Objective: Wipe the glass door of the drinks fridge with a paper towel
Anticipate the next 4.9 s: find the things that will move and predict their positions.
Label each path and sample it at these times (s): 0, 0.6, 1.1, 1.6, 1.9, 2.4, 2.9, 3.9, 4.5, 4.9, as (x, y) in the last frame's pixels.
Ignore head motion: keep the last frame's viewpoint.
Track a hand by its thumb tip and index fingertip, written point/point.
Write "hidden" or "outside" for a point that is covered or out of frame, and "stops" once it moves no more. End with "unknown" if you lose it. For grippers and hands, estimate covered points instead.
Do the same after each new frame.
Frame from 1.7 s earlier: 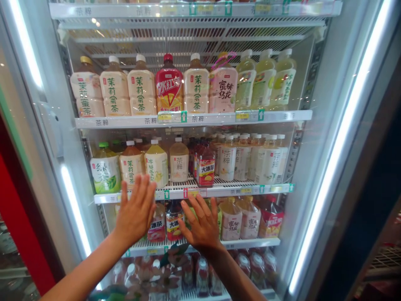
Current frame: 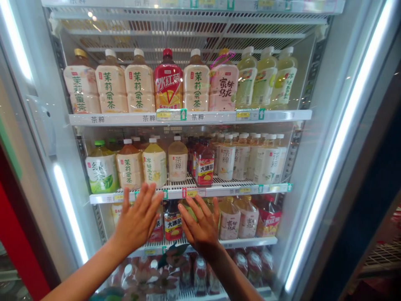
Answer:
left hand: (157, 214)/(164, 195) (149, 206)/(158, 189) (148, 221)/(156, 206) (143, 227)/(150, 210) (148, 229)/(152, 208) (153, 215)/(159, 197) (161, 223)/(174, 206) (122, 219)/(117, 203) (135, 228)/(141, 211) (143, 216)/(146, 197)

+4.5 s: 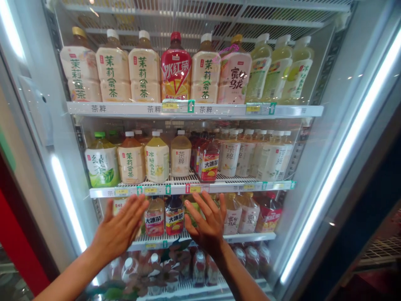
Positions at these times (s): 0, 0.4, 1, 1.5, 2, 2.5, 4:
left hand: (139, 221)/(147, 205) (148, 209)/(152, 190) (160, 218)/(177, 203) (143, 196)/(143, 175) (140, 206)/(148, 189) (104, 186)/(94, 163) (216, 192)/(247, 183)
right hand: (189, 211)/(186, 202) (189, 211)/(186, 202) (189, 211)/(187, 202) (190, 211)/(187, 202) (189, 211)/(186, 203) (188, 212)/(185, 203) (253, 181)/(264, 165)

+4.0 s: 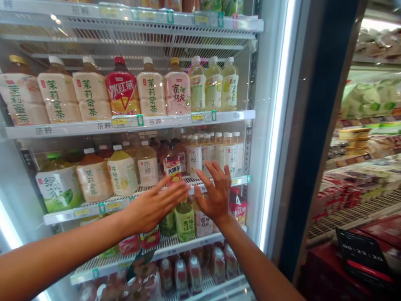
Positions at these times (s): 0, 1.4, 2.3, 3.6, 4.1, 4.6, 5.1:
left hand: (164, 201)/(187, 189) (113, 231)/(131, 215) (50, 154)/(27, 118) (162, 137)/(168, 108) (140, 151)/(140, 118) (118, 248)/(127, 229) (114, 272)/(117, 247)
right hand: (197, 185)/(197, 171) (187, 188)/(183, 174) (129, 148)/(106, 125) (182, 138)/(174, 114) (186, 136)/(177, 120) (151, 233)/(147, 217) (146, 259)/(144, 241)

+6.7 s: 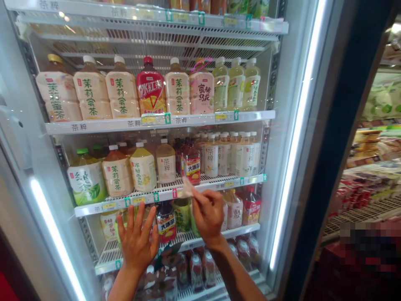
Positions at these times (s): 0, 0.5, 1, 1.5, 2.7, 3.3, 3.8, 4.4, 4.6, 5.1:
white paper towel: (187, 190) (193, 186) (164, 185) (124, 170) (219, 174) (237, 185) (236, 194) (247, 182) (203, 178) (148, 142)
left hand: (153, 224)/(155, 209) (154, 223)/(155, 209) (137, 221)/(133, 205) (110, 191)/(96, 171) (173, 210)/(176, 192) (176, 205)/(180, 189) (202, 217)/(211, 202) (181, 216)/(189, 200) (157, 211)/(163, 196) (106, 201)/(98, 181)
right hand: (198, 197)/(195, 187) (194, 196)/(190, 188) (176, 194)/(168, 188) (139, 166)/(134, 165) (215, 195)/(214, 178) (216, 201)/(227, 184) (235, 205)/(244, 191) (232, 197)/(243, 180) (209, 194)/(206, 179) (149, 180)/(141, 148)

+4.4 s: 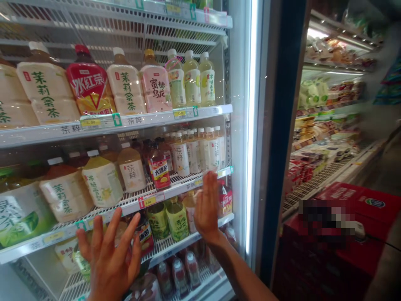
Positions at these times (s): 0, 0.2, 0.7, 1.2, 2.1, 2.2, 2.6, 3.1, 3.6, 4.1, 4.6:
white paper towel: (207, 182) (161, 187) (72, 157) outside outside (5, 152) (137, 210) hidden hidden hidden hidden
left hand: (139, 235)/(139, 219) (106, 238)/(100, 223) (16, 248)/outside outside outside outside outside (122, 280)/(112, 264) (134, 262)/(130, 250) (133, 264)/(129, 252) (134, 265)/(132, 250)
right hand: (196, 200)/(202, 182) (171, 203)/(159, 189) (83, 204)/(59, 167) (18, 218)/outside (5, 233)/outside (21, 240)/outside (129, 258)/(123, 229) (184, 230)/(199, 212) (189, 235)/(203, 216) (186, 237)/(199, 217) (175, 247)/(184, 229)

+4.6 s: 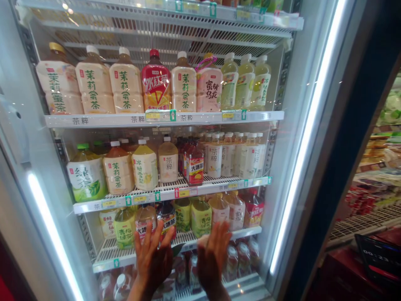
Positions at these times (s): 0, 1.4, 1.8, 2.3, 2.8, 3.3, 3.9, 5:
white paper towel: hidden hidden hidden hidden hidden (248, 234) (250, 201) (193, 215)
left hand: (170, 243)/(173, 229) (166, 225)/(168, 210) (186, 219)/(191, 204) (209, 216)/(217, 199) (206, 216)/(215, 201) (206, 218)/(216, 204) (205, 219)/(215, 204) (144, 217)/(142, 202)
right hand: (207, 239)/(220, 224) (191, 228)/(192, 217) (211, 215)/(219, 200) (224, 216)/(234, 201) (232, 221)/(243, 207) (240, 224)/(253, 210) (232, 216)/(243, 201) (171, 235)/(170, 217)

